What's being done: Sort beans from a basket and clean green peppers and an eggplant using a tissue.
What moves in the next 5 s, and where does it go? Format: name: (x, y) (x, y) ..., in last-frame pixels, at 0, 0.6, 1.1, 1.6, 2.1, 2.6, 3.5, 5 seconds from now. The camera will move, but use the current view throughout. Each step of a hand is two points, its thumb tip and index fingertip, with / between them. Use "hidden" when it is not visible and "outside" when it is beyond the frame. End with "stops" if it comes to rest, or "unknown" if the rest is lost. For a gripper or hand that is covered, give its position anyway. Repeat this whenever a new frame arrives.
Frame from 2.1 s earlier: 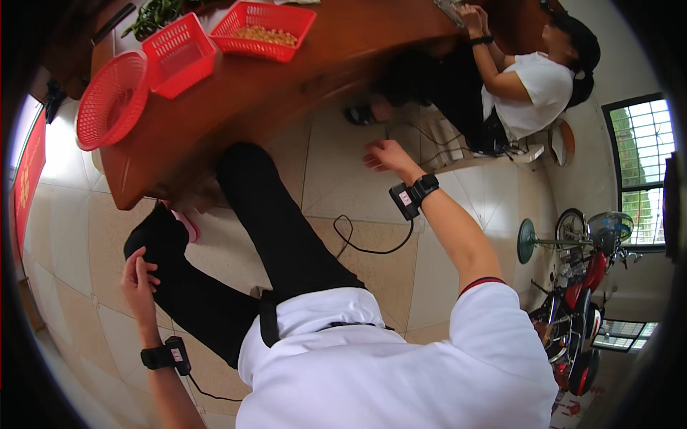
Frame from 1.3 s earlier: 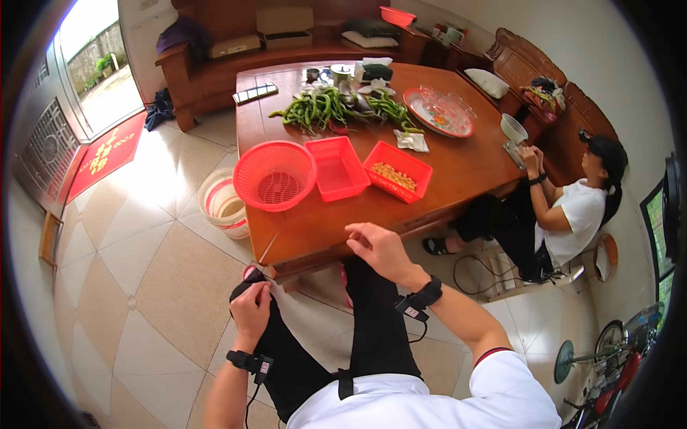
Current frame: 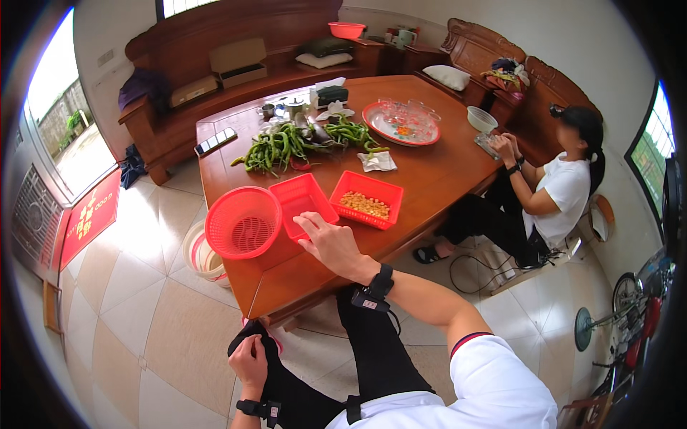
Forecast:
red rectangular basket of beans: (366, 201) (366, 201) (386, 201) (375, 248) (309, 335) (307, 343) (210, 358) (214, 346)
left hand: (257, 335)/(257, 334) (253, 336)/(255, 336) (261, 332)/(261, 332) (271, 331)/(275, 329) (278, 356)/(271, 336) (281, 367)/(271, 348) (200, 392)/(197, 376) (205, 378)/(203, 368)
right hand: (301, 239)/(299, 217) (372, 198)/(382, 176) (410, 197)/(409, 197) (408, 238)/(400, 227) (335, 315)/(327, 299) (329, 313)/(324, 297) (307, 314)/(301, 299) (323, 315)/(318, 309)

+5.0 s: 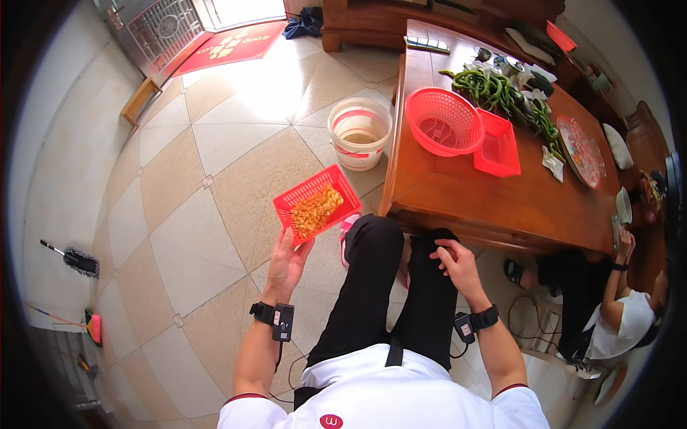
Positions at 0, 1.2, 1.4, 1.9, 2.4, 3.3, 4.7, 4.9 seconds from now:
red rectangular basket of beans: (317, 205) (260, 204) (257, 200) (267, 205) (276, 206) (286, 212) (269, 209) (280, 209)
left hand: (285, 227)/(288, 217) (243, 231)/(248, 219) (241, 229)/(245, 217) (246, 229)/(250, 215) (252, 233)/(257, 218) (261, 236)/(261, 220) (251, 232)/(249, 219) (256, 233)/(259, 218)

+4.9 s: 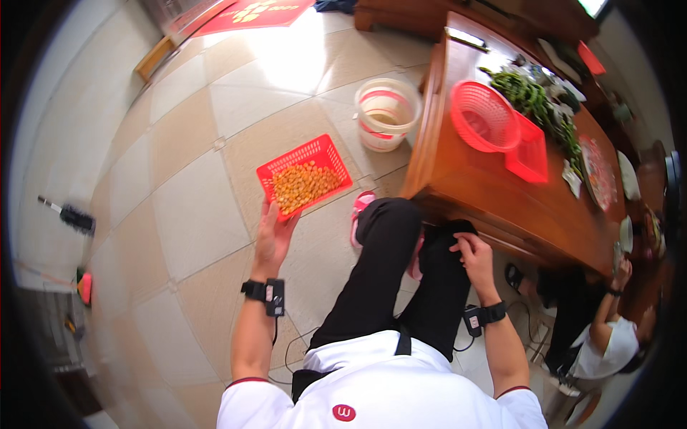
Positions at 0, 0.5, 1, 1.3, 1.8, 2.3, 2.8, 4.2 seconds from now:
red rectangular basket of beans: (304, 178) (452, 200) (499, 193) stops
left hand: (273, 201)/(277, 186) (401, 193)/(405, 179) (460, 184)/(453, 169) (387, 186)/(390, 177) (379, 210)/(383, 201) (358, 218)/(359, 219) (361, 217)/(361, 222) (384, 204)/(383, 188)
right hand: (461, 236)/(454, 233) (474, 235)/(464, 230) (504, 228)/(514, 210) (488, 242)/(503, 226) (472, 246)/(471, 241) (474, 246)/(472, 243) (473, 244)/(472, 240) (478, 252)/(483, 244)

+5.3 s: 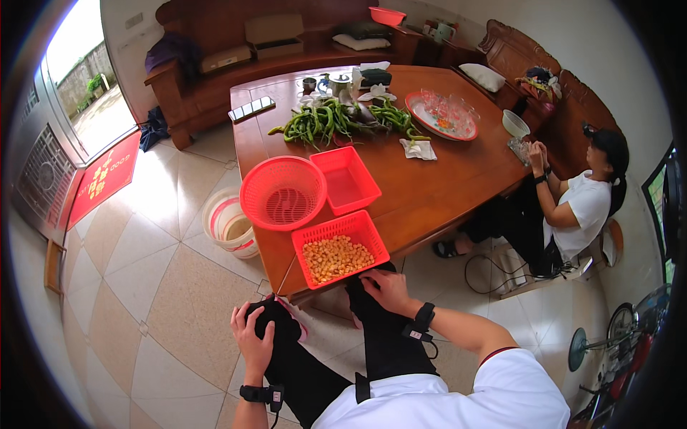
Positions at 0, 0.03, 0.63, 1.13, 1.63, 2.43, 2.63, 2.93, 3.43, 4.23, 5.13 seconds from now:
red rectangular basket of beans: (340, 250) (340, 250) (340, 250) (340, 250) (340, 250) (340, 250) (340, 250) (340, 250) (340, 250) (329, 252) (346, 318)
left hand: (271, 323)/(262, 307) (271, 322)/(261, 307) (289, 312)/(281, 298) (302, 310)/(292, 295) (304, 310)/(294, 296) (304, 308)/(293, 294) (306, 308)/(295, 293) (306, 307)/(295, 292) (305, 305)/(294, 291) (301, 298)/(281, 274) (316, 350)/(313, 342)
right hand: (364, 279)/(363, 275) (364, 279)/(364, 274) (360, 286)/(359, 281) (354, 289)/(353, 284) (351, 292)/(350, 286) (407, 237)/(405, 227) (384, 196)/(383, 189) (367, 185)/(365, 183) (376, 221)/(379, 211) (350, 237)/(350, 219) (376, 294)/(367, 271)

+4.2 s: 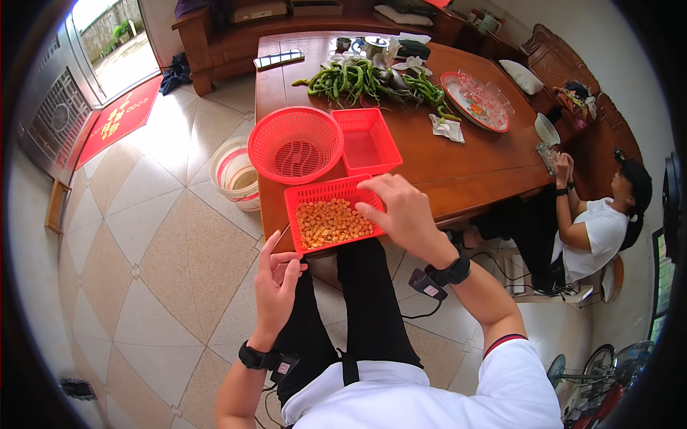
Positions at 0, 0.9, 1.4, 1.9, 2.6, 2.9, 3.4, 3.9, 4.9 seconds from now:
red rectangular basket of beans: (335, 214) (339, 289) (333, 278) stops
left hand: (296, 260)/(279, 230) (301, 319)/(299, 310) (300, 304)/(296, 298) (296, 304)/(291, 297) (298, 301)/(294, 294) (298, 301)/(295, 293) (298, 301)/(292, 293) (296, 302)/(292, 293) (299, 287)/(301, 279)
right hand: (361, 202)/(365, 183) (377, 271)/(372, 244) (368, 265)/(367, 243) (350, 273)/(346, 257) (332, 277)/(327, 264) (342, 272)/(337, 263) (327, 280)/(321, 269) (322, 283)/(316, 272) (324, 278)/(324, 269)

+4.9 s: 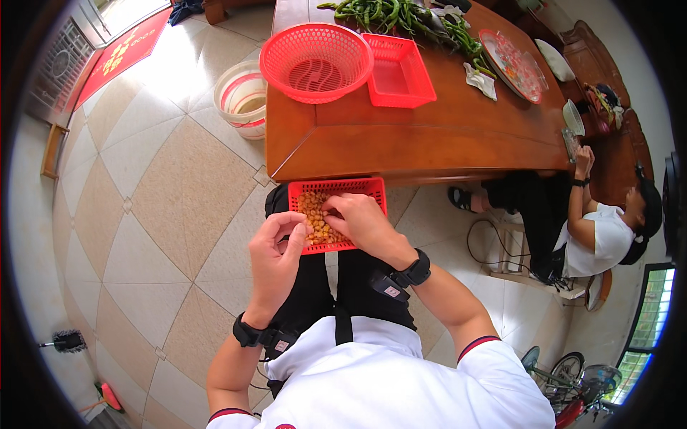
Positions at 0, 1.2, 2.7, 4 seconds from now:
left hand: (299, 223)/(302, 215) (330, 221)/(340, 216) (331, 223)/(336, 215) (326, 218)/(331, 211)
right hand: (327, 216)/(329, 206) (401, 107)/(399, 100) (380, 169)/(384, 146) (335, 223)/(337, 214)

